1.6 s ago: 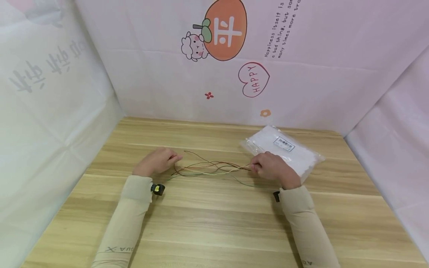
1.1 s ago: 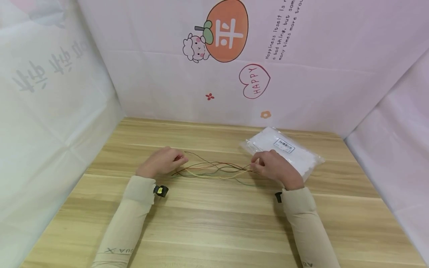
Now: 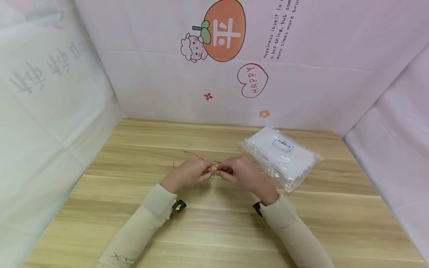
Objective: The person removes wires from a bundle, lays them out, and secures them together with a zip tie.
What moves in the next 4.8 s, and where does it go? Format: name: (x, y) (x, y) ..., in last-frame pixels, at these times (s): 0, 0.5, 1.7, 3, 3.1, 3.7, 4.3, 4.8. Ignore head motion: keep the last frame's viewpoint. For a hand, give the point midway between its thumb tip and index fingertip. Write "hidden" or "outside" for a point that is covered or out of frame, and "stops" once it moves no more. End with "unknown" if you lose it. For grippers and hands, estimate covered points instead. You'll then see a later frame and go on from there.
left hand: (214, 173) (224, 174) (221, 178) (218, 172) (214, 171) (202, 167) (198, 165) (198, 167)
right hand: (220, 173) (221, 173) (231, 173) (225, 177) (230, 175) (247, 165) (242, 158) (242, 162)

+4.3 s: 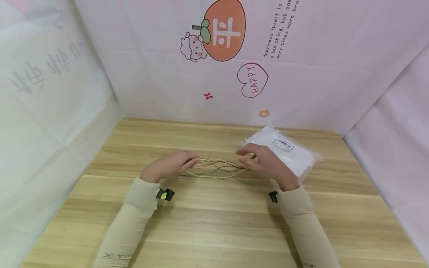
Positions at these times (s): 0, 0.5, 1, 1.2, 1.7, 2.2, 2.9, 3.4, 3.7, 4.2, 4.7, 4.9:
left hand: (198, 165) (198, 167) (188, 165) (185, 162) (181, 160) (179, 161) (183, 165) (190, 164) (201, 169) (213, 176) (214, 178) (215, 179)
right hand: (242, 158) (242, 161) (249, 161) (251, 162) (254, 163) (252, 167) (249, 171) (248, 168) (235, 168) (216, 175) (214, 178) (220, 179)

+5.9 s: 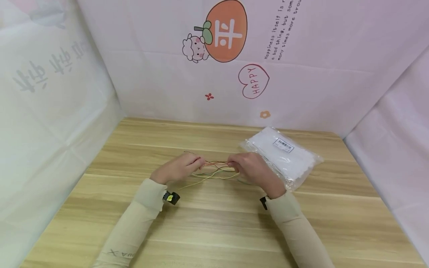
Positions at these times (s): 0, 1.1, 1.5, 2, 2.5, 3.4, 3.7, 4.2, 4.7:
left hand: (205, 166) (185, 162) (183, 162) (183, 165) (179, 167) (187, 164) (198, 166) (210, 175) (216, 179)
right hand: (232, 165) (253, 158) (253, 161) (254, 162) (255, 164) (252, 170) (247, 168) (224, 171) (214, 174)

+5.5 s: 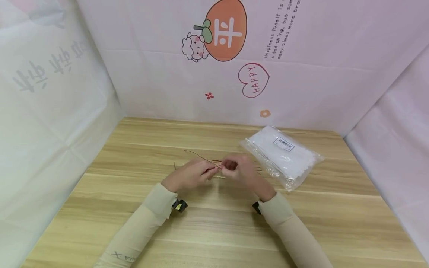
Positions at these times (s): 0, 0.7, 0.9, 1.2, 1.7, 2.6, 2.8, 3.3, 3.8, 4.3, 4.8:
left hand: (219, 176) (214, 176) (213, 175) (203, 167) (186, 162) (182, 162) (181, 166) (181, 168) (182, 165) (206, 164) (209, 172)
right hand: (225, 169) (230, 169) (232, 168) (249, 159) (259, 157) (259, 160) (257, 162) (250, 166) (250, 167) (255, 161) (261, 158)

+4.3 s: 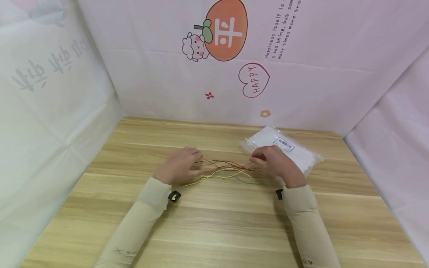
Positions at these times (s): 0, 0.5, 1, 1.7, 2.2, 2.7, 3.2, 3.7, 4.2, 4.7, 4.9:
white zip tie: hidden hidden hidden hidden hidden hidden hidden (263, 142) (258, 144) (246, 173) (241, 185)
left hand: (206, 164) (209, 172) stops
right hand: (255, 161) (261, 158) (269, 152) (272, 156) (269, 155) (278, 155) (275, 148) (265, 138) (260, 143) (245, 164) (239, 173)

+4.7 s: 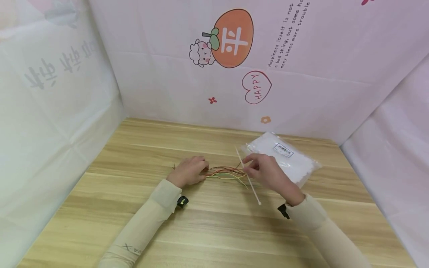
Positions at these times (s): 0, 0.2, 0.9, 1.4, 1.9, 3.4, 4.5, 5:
white zip tie: (248, 176) (243, 188) (231, 204) (224, 196) (222, 196) (220, 180) (220, 176) (220, 175)
left hand: (210, 175) (211, 175) (210, 175) (211, 176) (210, 176) (215, 156) (222, 155) (225, 155)
right hand: (247, 167) (241, 176) (230, 194) (225, 189) (228, 201) stops

